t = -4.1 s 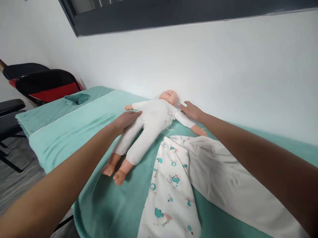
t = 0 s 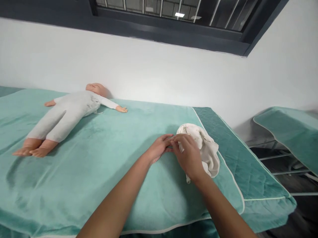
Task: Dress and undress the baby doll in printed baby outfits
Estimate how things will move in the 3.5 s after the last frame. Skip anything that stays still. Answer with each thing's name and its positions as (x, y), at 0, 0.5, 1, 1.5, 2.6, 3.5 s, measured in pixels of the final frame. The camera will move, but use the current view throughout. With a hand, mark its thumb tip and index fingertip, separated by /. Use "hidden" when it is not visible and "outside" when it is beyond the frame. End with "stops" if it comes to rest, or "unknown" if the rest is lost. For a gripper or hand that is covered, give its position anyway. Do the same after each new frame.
cream-white baby garment: (201, 145) (189, 138) (180, 149) (145, 144) (160, 152) (152, 165)
baby garment with olive print: (191, 173) (196, 166) (204, 134) (198, 148) (200, 151) (208, 160)
left hand: (176, 138)/(176, 135) (190, 141)/(186, 142) (171, 133)/(170, 132) (127, 125)/(130, 124) (129, 123)/(129, 123) (122, 139)/(116, 117)
right hand: (174, 142)/(173, 142) (197, 131)/(197, 135) (221, 129)/(214, 129) (238, 131)/(224, 127) (204, 152)/(202, 148) (134, 135)/(139, 134)

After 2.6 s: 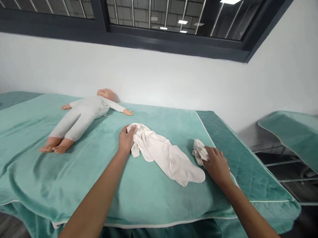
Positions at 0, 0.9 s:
cream-white baby garment: (164, 153) (156, 162)
baby garment with olive print: (201, 152) (207, 158)
left hand: (136, 125)/(135, 126) (133, 138)/(128, 120)
right hand: (205, 154)/(204, 150) (142, 135)/(146, 135)

